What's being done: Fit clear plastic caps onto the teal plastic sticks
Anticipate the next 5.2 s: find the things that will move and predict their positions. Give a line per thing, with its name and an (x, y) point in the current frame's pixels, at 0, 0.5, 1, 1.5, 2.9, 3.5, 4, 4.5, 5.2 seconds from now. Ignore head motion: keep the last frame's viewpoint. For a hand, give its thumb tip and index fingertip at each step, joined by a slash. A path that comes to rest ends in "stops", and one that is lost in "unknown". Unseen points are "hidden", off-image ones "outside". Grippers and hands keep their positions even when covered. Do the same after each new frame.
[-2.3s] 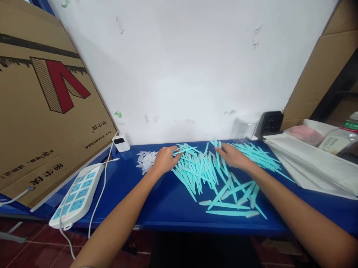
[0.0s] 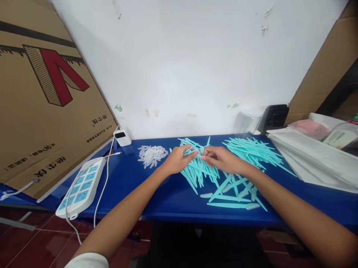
teal plastic stick: (189, 152) (171, 140) (165, 139) (194, 161) (197, 148) (198, 153) (198, 154) (237, 138) hidden
left hand: (197, 152)/(192, 158) (170, 143)/(167, 146) (169, 141)/(163, 143) (194, 163)/(192, 154) (189, 143)/(186, 154) (192, 149)/(187, 156) (193, 148)/(186, 157) (162, 142)/(157, 147) (189, 151)/(182, 151)
right hand: (203, 158)/(206, 161) (228, 140)/(232, 144) (242, 138)/(246, 139) (200, 160)/(203, 168) (207, 142)/(204, 143) (202, 156)/(204, 161) (203, 157)/(206, 164) (237, 140)/(240, 145) (227, 148)/(244, 154)

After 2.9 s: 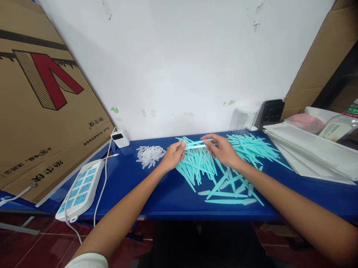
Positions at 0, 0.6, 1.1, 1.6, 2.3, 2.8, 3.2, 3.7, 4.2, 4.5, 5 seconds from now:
teal plastic stick: (195, 147) (196, 151) (195, 152) (235, 135) hidden hidden hidden hidden hidden hidden hidden
bunch of teal plastic sticks: (232, 181) (232, 181) (232, 181) (232, 181) (232, 181) (232, 181) (237, 182) (240, 162) (200, 152) (195, 153) (192, 154)
left hand: (186, 142)/(184, 153) (189, 148)/(185, 155) (190, 146)/(183, 155) (160, 142)/(155, 147) (186, 149)/(180, 150) (226, 208)/(217, 183) (223, 193)/(217, 179) (219, 185)/(214, 175) (187, 143)/(186, 155) (189, 144)/(186, 157) (185, 142)/(182, 156)
right hand: (203, 141)/(202, 141) (199, 154)/(202, 159) (200, 155)/(203, 162) (234, 137)/(238, 141) (225, 146)/(242, 150) (259, 186)/(241, 168) (248, 184)/(249, 183) (250, 164)/(251, 166) unknown

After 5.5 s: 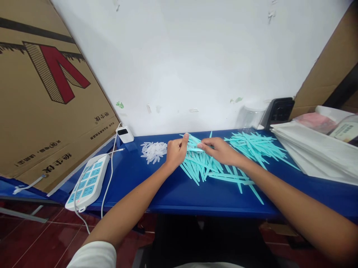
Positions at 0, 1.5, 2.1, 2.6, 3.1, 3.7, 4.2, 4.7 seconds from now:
bunch of teal plastic sticks: (196, 149) (253, 131) hidden hidden hidden hidden hidden hidden
teal plastic stick: (234, 179) (234, 179) (234, 179) (234, 179) (234, 179) (225, 167) (193, 152) (154, 188)
teal plastic stick: hidden hidden hidden hidden hidden (225, 163) (184, 139) (181, 137)
left hand: (188, 136)/(180, 151) (163, 136)/(157, 139) (201, 149)/(198, 154) (164, 134)/(161, 137) (184, 141)/(182, 143) (203, 152)/(199, 155) (184, 132)/(192, 140) (183, 137)/(183, 143)
right hand: (199, 144)/(211, 152) (253, 130)/(259, 135) (201, 153)/(204, 155) (247, 134)/(256, 139) (235, 176)/(241, 172) (241, 168)/(248, 173) (202, 155)/(208, 159) (165, 195)/(167, 199)

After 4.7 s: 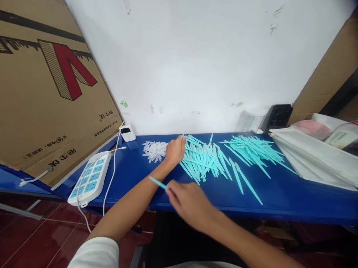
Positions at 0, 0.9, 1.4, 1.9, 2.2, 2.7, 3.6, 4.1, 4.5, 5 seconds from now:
teal plastic stick: (160, 184) (192, 128) (195, 141) (195, 142) (196, 144) (200, 157) (196, 147) (202, 140) hidden hidden
teal plastic stick: (183, 138) (186, 138) (188, 144) (191, 144) (192, 146) (195, 156) (194, 149) (200, 142) hidden hidden
left hand: (186, 138)/(185, 143) (187, 134)/(191, 143) (191, 135)/(197, 141) (192, 136)/(199, 138) (191, 134)/(197, 138) (192, 138)/(181, 148) (191, 136)/(179, 145) (170, 124)/(165, 136) (164, 143)/(157, 146) (177, 139)/(169, 136)
right hand: (168, 192)/(169, 197) (194, 140)/(192, 144) (199, 140)/(193, 139) (192, 145)/(195, 143) (192, 147)/(195, 147) (195, 156)/(202, 162) (194, 148)/(200, 155) (204, 140)/(207, 147) unknown

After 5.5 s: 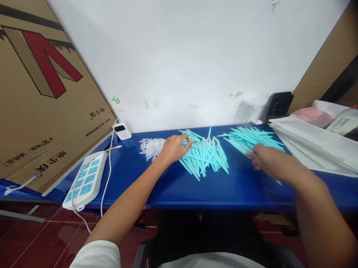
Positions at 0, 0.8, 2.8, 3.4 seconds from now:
pair of teal plastic sticks: (246, 151) (213, 153) hidden hidden
bunch of teal plastic sticks: hidden hidden (219, 153) (212, 156)
left hand: (194, 141)/(188, 143) (199, 141)/(191, 151) (183, 140)/(178, 142) unknown
right hand: (246, 154)/(254, 161) (202, 147)/(209, 154) (211, 147)/(221, 154) (203, 150)/(212, 152)

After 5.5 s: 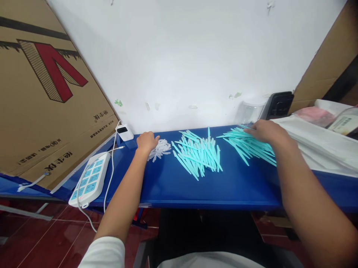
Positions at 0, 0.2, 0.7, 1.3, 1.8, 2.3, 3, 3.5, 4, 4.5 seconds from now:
bunch of teal plastic sticks: (246, 128) (250, 125) (265, 130) (288, 122) (211, 145) (239, 128) (206, 144) (205, 144) hidden hidden
left hand: (159, 137)/(153, 140) (159, 136)/(153, 139) (161, 135)/(155, 138) (165, 135)/(159, 138) (201, 145)/(198, 153) (168, 133)/(165, 137) (200, 143)/(196, 152) (195, 142)/(192, 149) (181, 134)/(175, 145) (169, 141)/(166, 139)
right hand: (243, 131)/(251, 135) (247, 128)/(254, 134) (260, 142)/(266, 140) (278, 134)/(286, 138) (208, 153)/(213, 155) (231, 132)/(242, 136) (207, 144)/(208, 148) (213, 143)/(214, 148) (236, 131)/(238, 134) (240, 137)/(250, 138)

